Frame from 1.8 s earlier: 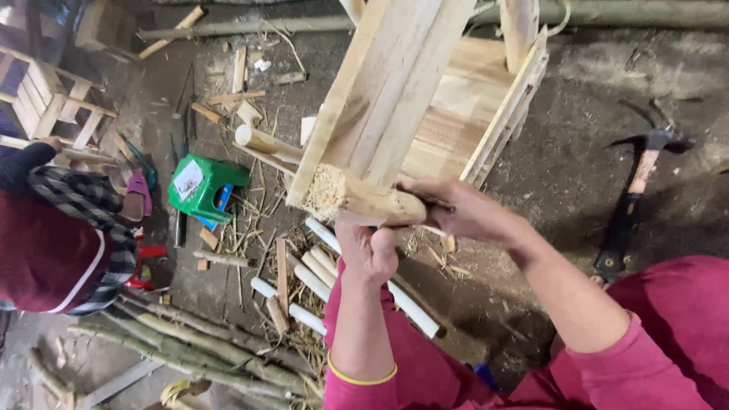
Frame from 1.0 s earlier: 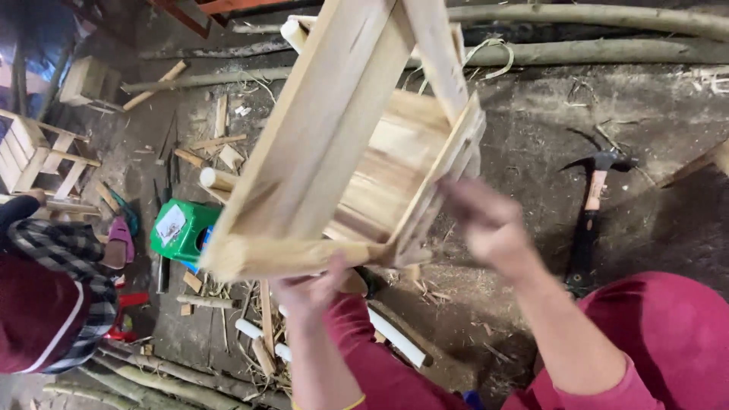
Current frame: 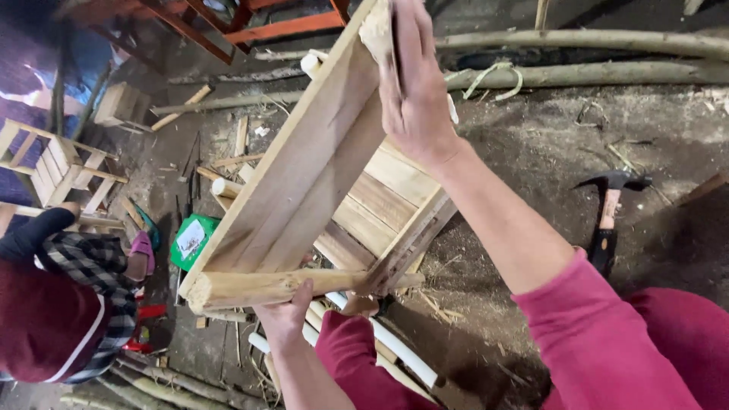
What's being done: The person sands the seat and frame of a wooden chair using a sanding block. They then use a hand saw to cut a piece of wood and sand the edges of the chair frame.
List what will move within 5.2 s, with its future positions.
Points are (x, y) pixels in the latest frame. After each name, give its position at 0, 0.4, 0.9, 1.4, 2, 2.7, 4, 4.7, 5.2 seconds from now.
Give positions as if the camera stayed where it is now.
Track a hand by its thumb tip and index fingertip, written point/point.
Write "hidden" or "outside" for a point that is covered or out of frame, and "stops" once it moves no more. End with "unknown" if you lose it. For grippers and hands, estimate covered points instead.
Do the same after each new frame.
pale wooden chair: (339, 196) (347, 187) (344, 192) (342, 190) (354, 189) (335, 196) (347, 171) (350, 187) (335, 202)
reddish-brown sandpaper: (395, 51) (409, 36) (308, 142) (389, 212) (441, 228) (494, 223) (475, 192) (479, 211) (442, 257)
left hand: (308, 282)/(244, 248) (309, 278)/(231, 250) (307, 282)/(232, 255) (303, 282)/(254, 255) (300, 265)/(222, 251) (279, 266)/(237, 270) (425, 233)/(415, 210) (417, 239)/(411, 208) (392, 296)/(368, 293)
right hand: (387, 56)/outside (389, 9)/outside (289, 204)/(281, 193) (381, 237)/(360, 202) (458, 232)/(452, 219) (490, 230)/(500, 218) (471, 201)/(479, 174) (487, 208)/(484, 206) (447, 252)/(444, 256)

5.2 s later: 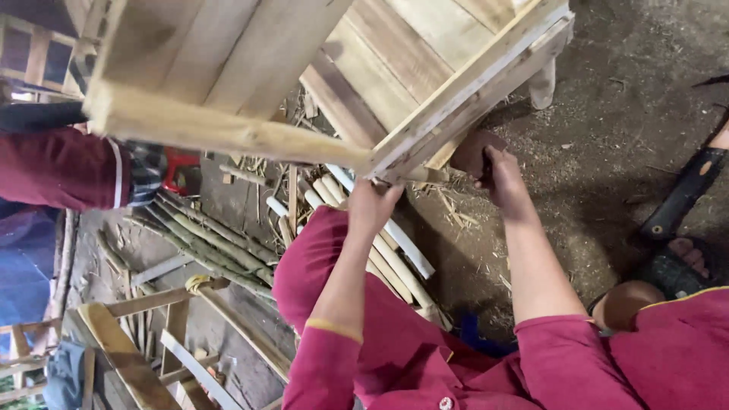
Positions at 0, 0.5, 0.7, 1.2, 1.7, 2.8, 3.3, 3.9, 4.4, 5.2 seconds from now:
pale wooden chair: (353, 57) (345, 39) (341, 28) (343, 2) (343, 9) (370, 2) (375, 16) (364, 1) (370, 9) (346, 9)
reddish-brown sandpaper: (476, 154) (598, 98) outside (572, 28) (572, 97) (549, 98) (525, 101) (519, 131) (510, 120) (522, 120)
left hand: (403, 186)/(378, 178) (398, 161)/(376, 153) (330, 157)/(303, 131) (345, 128)/(328, 110) (335, 145)/(321, 153) (475, 106)/(455, 92) (475, 109)/(455, 94) (475, 105)/(456, 86) (471, 100)/(451, 85) (468, 95)/(450, 70)
right hand: (484, 148)/(479, 153) (621, 83)/(617, 92) outside (597, 17)/(574, 42) (564, 109)/(561, 115) (543, 105)/(539, 104) (528, 125)/(522, 94) (518, 146)/(526, 115) (498, 138)/(518, 99) (503, 118)/(506, 127)

